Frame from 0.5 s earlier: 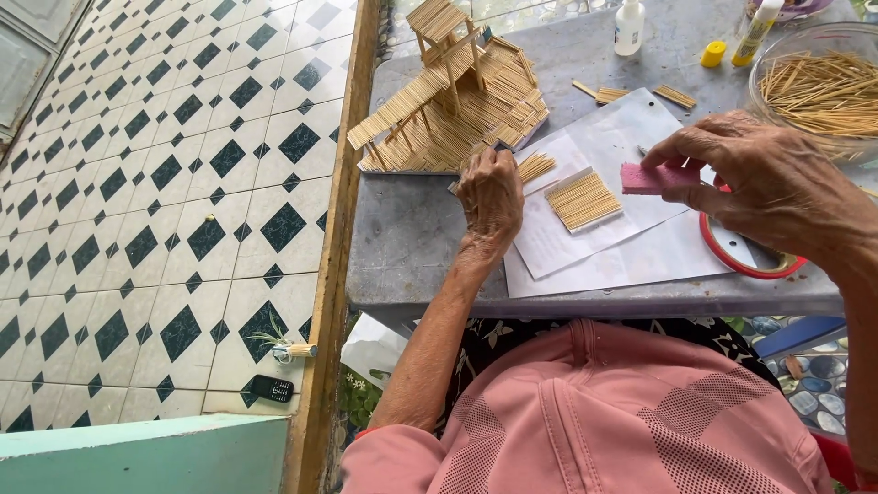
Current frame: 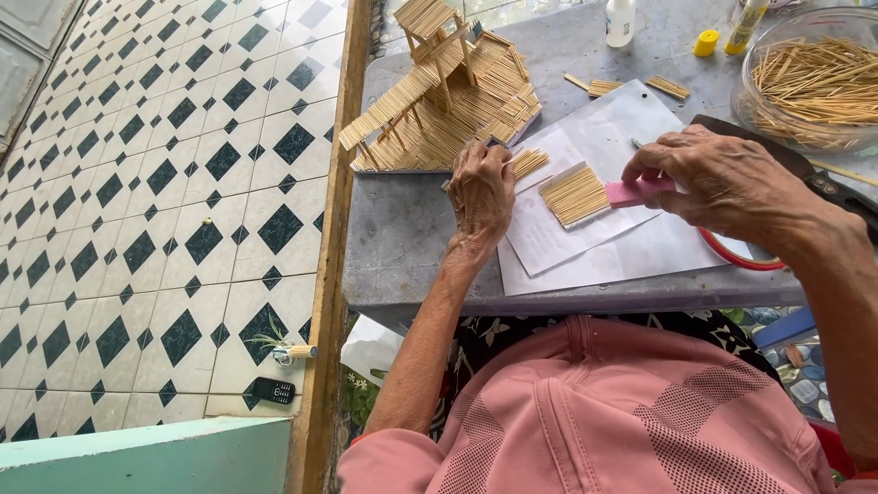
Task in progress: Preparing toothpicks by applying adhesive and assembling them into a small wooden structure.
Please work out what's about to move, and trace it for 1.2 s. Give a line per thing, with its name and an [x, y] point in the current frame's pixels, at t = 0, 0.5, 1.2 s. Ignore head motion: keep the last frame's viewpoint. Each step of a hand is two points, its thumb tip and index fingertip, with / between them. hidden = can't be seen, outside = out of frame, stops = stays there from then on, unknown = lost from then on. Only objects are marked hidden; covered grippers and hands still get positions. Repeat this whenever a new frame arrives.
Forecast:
pink rectangular block: [638, 191] [634, 206] [637, 224]
left hand: [510, 162]/[506, 161] [468, 177]/[470, 175] [461, 184]/[468, 178]
right hand: [632, 196]/[628, 187] [636, 213]/[632, 205] [849, 73]/[847, 69]

